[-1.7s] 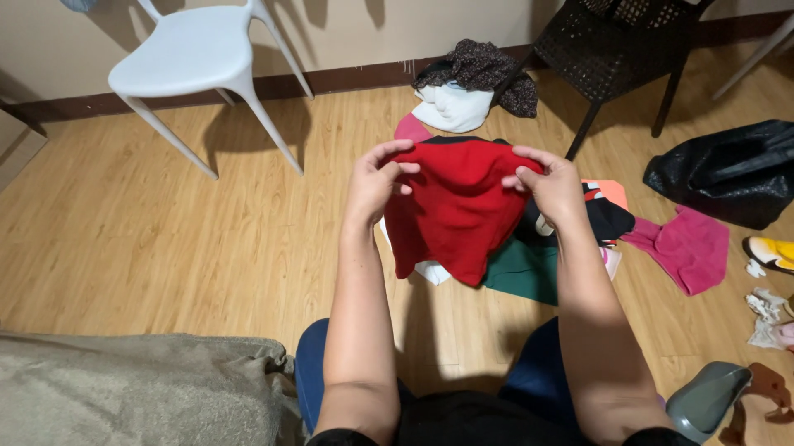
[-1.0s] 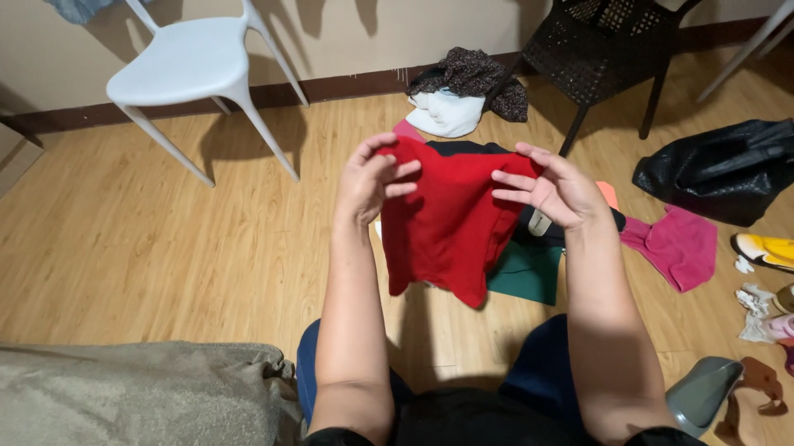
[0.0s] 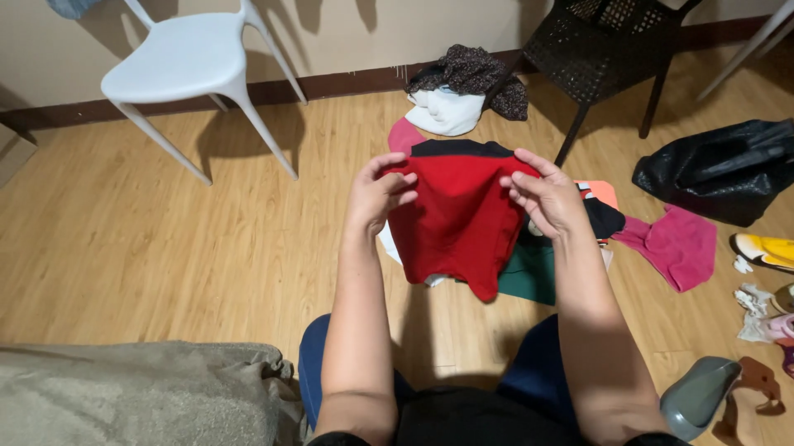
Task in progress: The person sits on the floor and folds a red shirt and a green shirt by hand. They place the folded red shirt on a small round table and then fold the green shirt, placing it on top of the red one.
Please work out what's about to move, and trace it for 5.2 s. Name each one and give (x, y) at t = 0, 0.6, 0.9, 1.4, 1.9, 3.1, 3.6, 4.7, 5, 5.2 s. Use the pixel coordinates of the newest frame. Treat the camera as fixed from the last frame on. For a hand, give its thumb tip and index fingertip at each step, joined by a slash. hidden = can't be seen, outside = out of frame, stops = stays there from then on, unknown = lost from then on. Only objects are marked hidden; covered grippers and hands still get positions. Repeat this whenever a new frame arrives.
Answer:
red shirt: (454, 221) (453, 233) (455, 220) (453, 233) (452, 238) (416, 272) (414, 275) (413, 276) (416, 277) (419, 275)
left hand: (406, 176)/(400, 156) (392, 189)/(399, 170) (393, 188)/(404, 161) (401, 192)/(404, 171) (396, 179)/(398, 169) (366, 271)/(368, 267) (372, 269)/(376, 264) (396, 281)/(394, 284) (410, 295)/(407, 301) (409, 303)/(404, 307)
right hand: (517, 178)/(520, 153) (516, 191)/(514, 171) (515, 199)/(515, 170) (523, 203)/(523, 190) (514, 197)/(515, 182) (453, 305)/(451, 295) (445, 277)/(447, 264) (443, 283)/(450, 288) (432, 299)/(434, 320) (428, 286)/(429, 308)

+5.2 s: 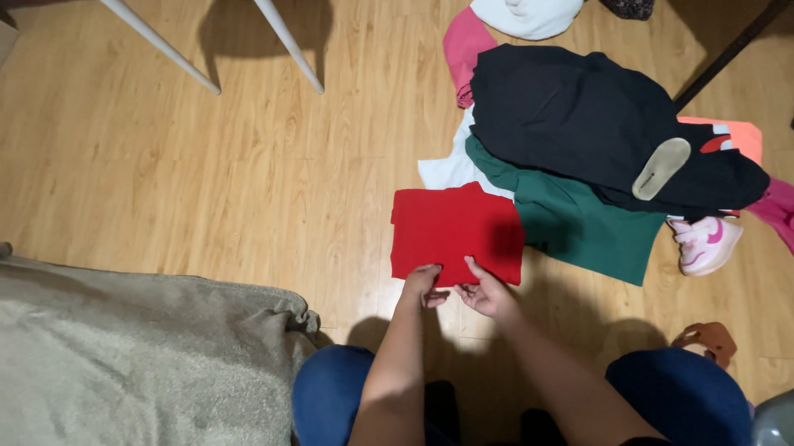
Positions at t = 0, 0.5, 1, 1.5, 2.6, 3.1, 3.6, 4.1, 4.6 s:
red shirt: (457, 234) (458, 235) (464, 230) (473, 243) (464, 224) (527, 142) hidden hidden hidden
left hand: (441, 265)/(433, 266) (427, 246)/(434, 255) (427, 237)/(435, 242) (449, 219)/(452, 225) (450, 215)/(455, 219) (446, 167)/(465, 169) unknown
right hand: (468, 254)/(464, 275) (495, 253)/(476, 260) (500, 237)/(480, 247) (512, 211)/(489, 227) (516, 228)/(497, 227) (628, 152)/(570, 143) unknown

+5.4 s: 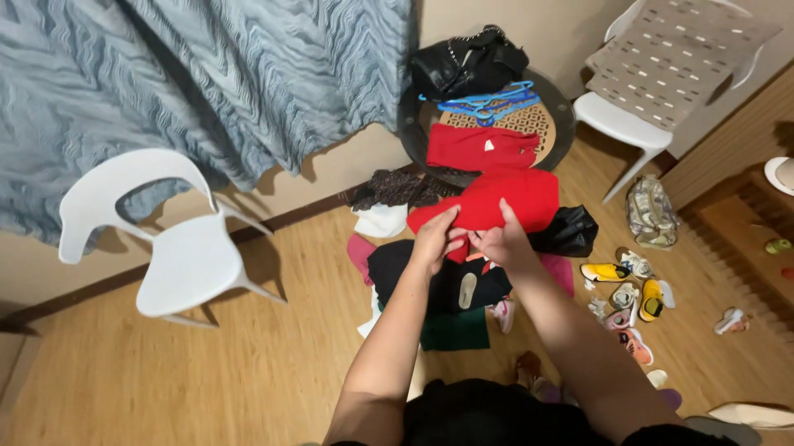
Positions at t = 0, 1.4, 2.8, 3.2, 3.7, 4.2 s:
red shirt: (490, 204) (512, 122) (500, 105) (498, 121) (500, 121) (496, 134)
left hand: (456, 209)/(458, 208) (467, 145)/(472, 151) (464, 109)/(477, 118) (463, 127)/(471, 135) (478, 142)/(480, 138) (475, 134)/(463, 130)
right hand: (505, 193)/(480, 205) (517, 127)/(502, 138) (507, 120)/(500, 128) (517, 139)/(507, 156) (510, 127)/(504, 131) (520, 125)/(518, 127)

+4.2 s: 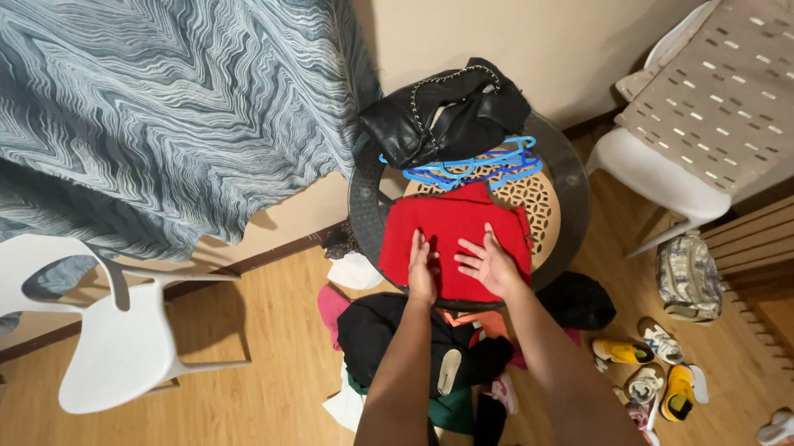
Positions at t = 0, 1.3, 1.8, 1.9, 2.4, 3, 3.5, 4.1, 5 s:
red shirt: (457, 242) (455, 268) (453, 261) (453, 262) (453, 254) (450, 251) stops
left hand: (426, 243)/(416, 230) (448, 198)/(456, 227) (442, 197)/(444, 217) (439, 195)/(442, 216) (417, 198)/(425, 205) (376, 243)/(399, 235) (387, 280)/(395, 271) (389, 304)/(395, 293) (390, 370)/(384, 356)
right hand: (488, 232)/(489, 224) (465, 220)/(480, 222) (468, 202)/(484, 225) (471, 202)/(486, 215) (467, 222)/(465, 211) (467, 235)/(459, 233) (454, 271)/(445, 269) (452, 299)/(444, 295) (421, 348)/(413, 341)

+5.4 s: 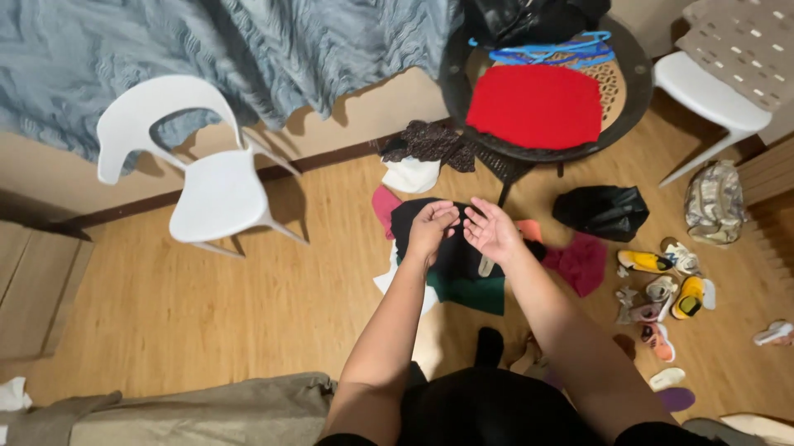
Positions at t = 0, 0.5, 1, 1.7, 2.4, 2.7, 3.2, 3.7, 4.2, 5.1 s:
left hand: (457, 213)/(451, 205) (419, 239)/(415, 231) (426, 257)/(422, 249) (438, 261)/(437, 255) (436, 255)/(438, 251) (433, 260)/(436, 255) (438, 277)/(440, 272) (438, 303)/(441, 295) (437, 308)/(439, 299) (446, 289)/(435, 271)
right hand: (483, 199)/(473, 198) (461, 224)/(454, 220) (476, 242)/(470, 239) (484, 262)/(480, 264) (465, 263)/(462, 263) (463, 265)/(458, 265) (465, 280)/(463, 277) (467, 294)/(468, 291) (466, 295)/(468, 291) (460, 274)/(453, 269)

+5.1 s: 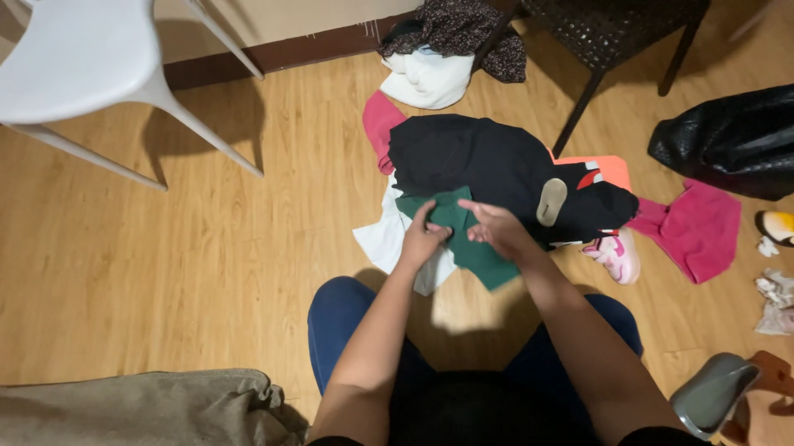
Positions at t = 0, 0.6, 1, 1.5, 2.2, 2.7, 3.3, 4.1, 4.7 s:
dark green shirt: (465, 235) (438, 196) (443, 229) (423, 220) (444, 244) (424, 248) (308, 30) hidden hidden
left hand: (450, 233)/(434, 205) (398, 174)/(397, 151) (446, 194)/(442, 194) (419, 163)/(419, 170) (387, 186)/(381, 174) (428, 166)/(441, 137) (347, 22)/(360, 1) unknown
right hand: (477, 205)/(465, 200) (516, 127)/(489, 99) (500, 133)/(483, 107) (448, 213)/(464, 206) (467, 180)/(458, 174) (438, 164)/(441, 172) (448, 72)/(459, 82) unknown

